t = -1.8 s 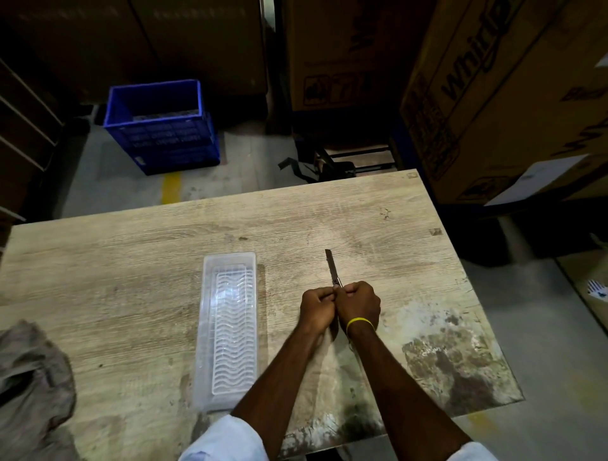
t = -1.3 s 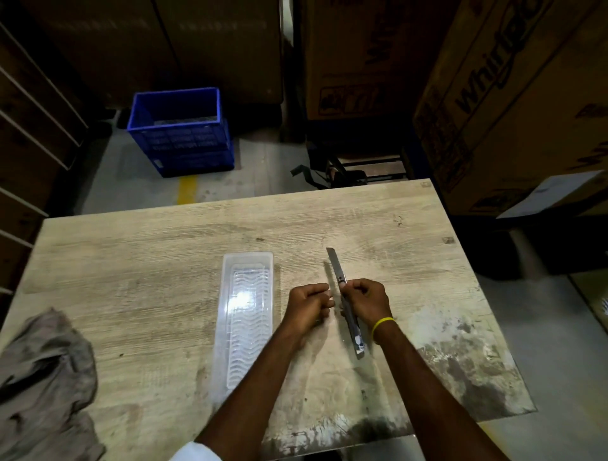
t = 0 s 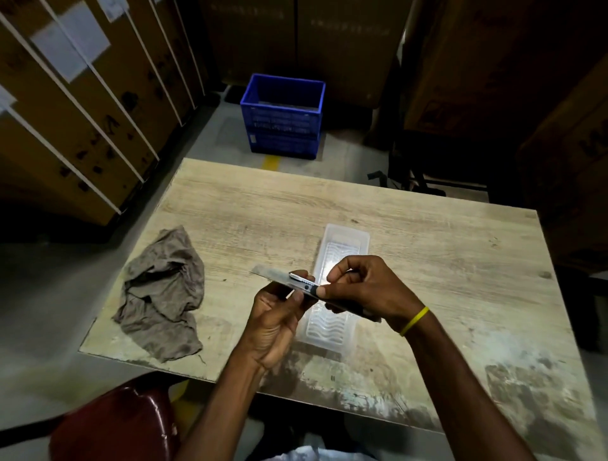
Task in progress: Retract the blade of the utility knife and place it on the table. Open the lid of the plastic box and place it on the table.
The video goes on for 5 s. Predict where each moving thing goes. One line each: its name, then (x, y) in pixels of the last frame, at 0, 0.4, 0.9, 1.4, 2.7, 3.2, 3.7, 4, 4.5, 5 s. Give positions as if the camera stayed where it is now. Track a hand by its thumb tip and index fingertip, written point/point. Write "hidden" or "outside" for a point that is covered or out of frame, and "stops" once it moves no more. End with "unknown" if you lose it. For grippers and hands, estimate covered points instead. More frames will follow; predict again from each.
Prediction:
silver utility knife: (321, 293) (319, 290) (335, 281) (381, 269) (442, 304) (412, 300) stops
clear plastic box with wavy insert: (335, 288) (335, 288) (335, 288) (335, 288) (335, 288) (336, 289) (320, 292) (324, 298) stops
clear plastic lid: (335, 286) (335, 286) (335, 286) (335, 286) (335, 286) (336, 287) (321, 289) (324, 296) stops
left hand: (307, 296)/(310, 278) (299, 288)/(302, 268) (302, 282)/(305, 265) (327, 269)/(321, 257) (396, 289)/(403, 295) (351, 245)/(344, 221) (280, 270)/(265, 264) (274, 303)/(256, 300) (367, 334)/(366, 270) (368, 333)/(365, 272)
right hand: (322, 295)/(334, 284) (343, 292)/(351, 282) (359, 290)/(364, 280) (394, 295)/(401, 283) (397, 351)/(410, 349) (352, 335)/(360, 347) (371, 307)/(380, 303) (371, 286)/(383, 278) (368, 285)/(382, 278) (366, 285)/(383, 277)

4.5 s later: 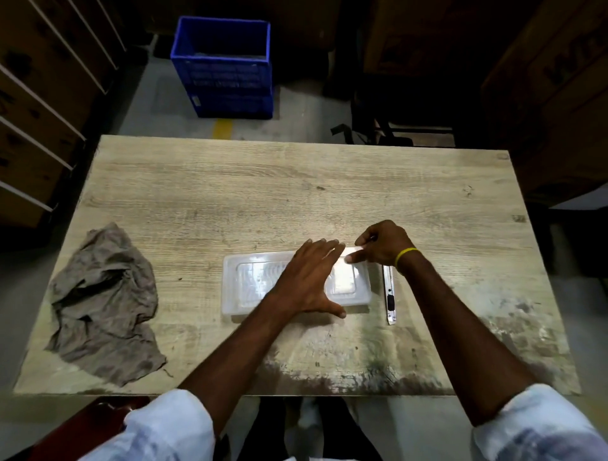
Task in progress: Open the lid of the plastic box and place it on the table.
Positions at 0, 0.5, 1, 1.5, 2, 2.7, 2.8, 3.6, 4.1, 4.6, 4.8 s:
clear plastic box with wavy insert: (295, 284) (296, 287) (296, 282) (301, 307) (310, 308) (295, 269) (295, 268) (298, 260) (298, 266) stops
clear plastic lid: (295, 281) (296, 284) (296, 279) (301, 305) (311, 306) (295, 267) (296, 266) (298, 257) (298, 263) stops
left hand: (348, 316)/(339, 244) (348, 315)/(339, 246) (352, 307)/(338, 242) (355, 274)/(303, 238) (327, 275)/(300, 250) (287, 237)/(251, 239) (286, 237)/(250, 240) (275, 251)/(265, 253) (277, 274)/(270, 276) (251, 272)/(237, 284) (227, 261)/(222, 257)
right hand: (343, 261)/(358, 250) (341, 261)/(359, 249) (348, 258)/(367, 249) (345, 256)/(358, 259) (336, 252)/(355, 243) (344, 302)/(354, 300) (341, 311)/(356, 312) (357, 272)/(374, 265) (349, 278)/(362, 292) (354, 271)/(368, 288) (360, 264)/(369, 263)

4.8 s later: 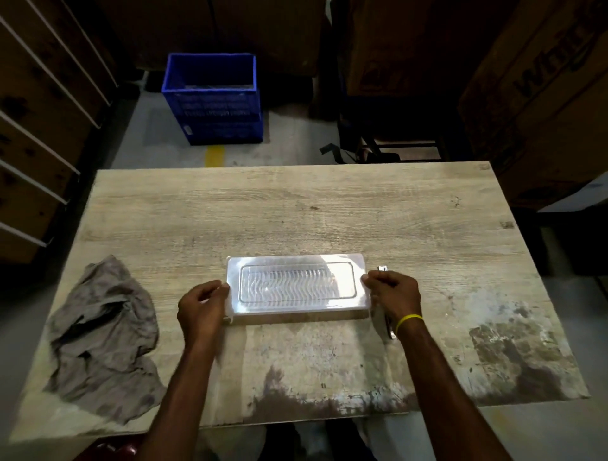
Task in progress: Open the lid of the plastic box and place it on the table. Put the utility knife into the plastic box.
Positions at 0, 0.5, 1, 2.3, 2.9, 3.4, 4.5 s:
silver utility knife: (388, 302) (388, 302) (388, 302) (388, 302) (388, 302) (388, 302) (426, 293)
clear plastic box with wavy insert: (297, 288) (315, 291) stops
clear plastic lid: (297, 283) (308, 285) (316, 286) (199, 333) (218, 333) (219, 326) (219, 326)
left hand: (227, 286)/(221, 283) (236, 286)/(236, 282) (243, 285)/(243, 283) (123, 268)/(139, 268) (171, 281)/(174, 276) (209, 264)/(209, 258) (390, 269)/(390, 266)
right hand: (358, 280)/(366, 279) (367, 280)/(374, 276) (375, 280)/(383, 275) (246, 393)/(237, 393) (241, 421)/(231, 409) (270, 360)/(266, 356) (390, 313)/(398, 313)

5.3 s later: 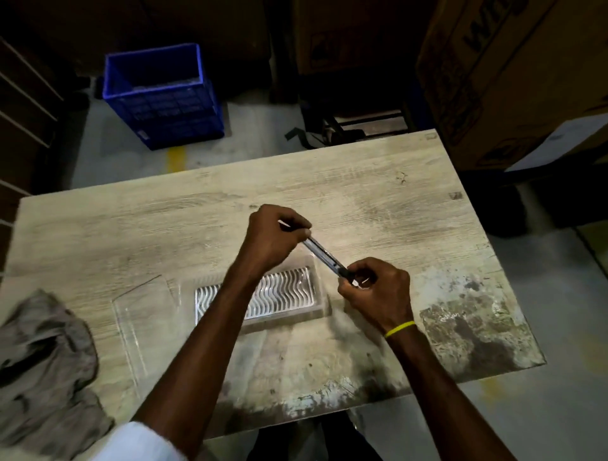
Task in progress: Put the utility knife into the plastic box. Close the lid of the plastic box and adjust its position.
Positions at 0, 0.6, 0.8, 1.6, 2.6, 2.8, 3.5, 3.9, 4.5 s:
silver utility knife: (318, 251) (245, 297) (249, 296) stops
clear plastic lid: (152, 335) (152, 335) (152, 335) (152, 335) (112, 377) (92, 359) (241, 269) (256, 288) (253, 290)
left hand: (303, 234)/(302, 228) (216, 305)/(220, 299) (214, 302)/(217, 299) (146, 323)/(140, 318) (81, 380)/(81, 367) (33, 352)/(34, 337) (158, 281)/(153, 276) (185, 291)/(178, 290) (181, 304)/(173, 300)
right hand: (340, 280)/(346, 272) (269, 299)/(270, 289) (269, 297)/(270, 287) (228, 324)/(217, 319) (165, 430)/(146, 426) (143, 403)/(129, 398) (318, 259)/(318, 256) (326, 266)/(327, 267) (319, 273)/(319, 275)

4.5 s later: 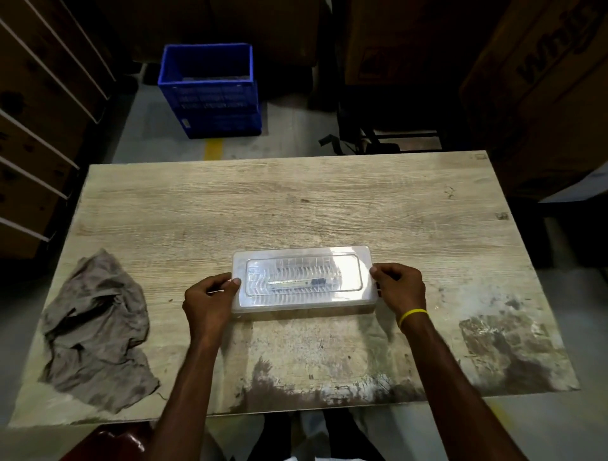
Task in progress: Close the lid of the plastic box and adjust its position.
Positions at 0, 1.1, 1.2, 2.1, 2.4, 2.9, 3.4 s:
left hand: (238, 280)/(230, 276) (238, 303)/(238, 302) (238, 301)/(237, 298) (237, 248)/(239, 266) (242, 248)/(229, 246) (295, 269)/(286, 240) (231, 278)/(223, 265)
right hand: (370, 270)/(371, 271) (364, 300)/(367, 302) (363, 295)/(370, 296) (366, 242)/(363, 261) (361, 243)/(368, 244) (304, 273)/(315, 243) (376, 272)/(381, 259)

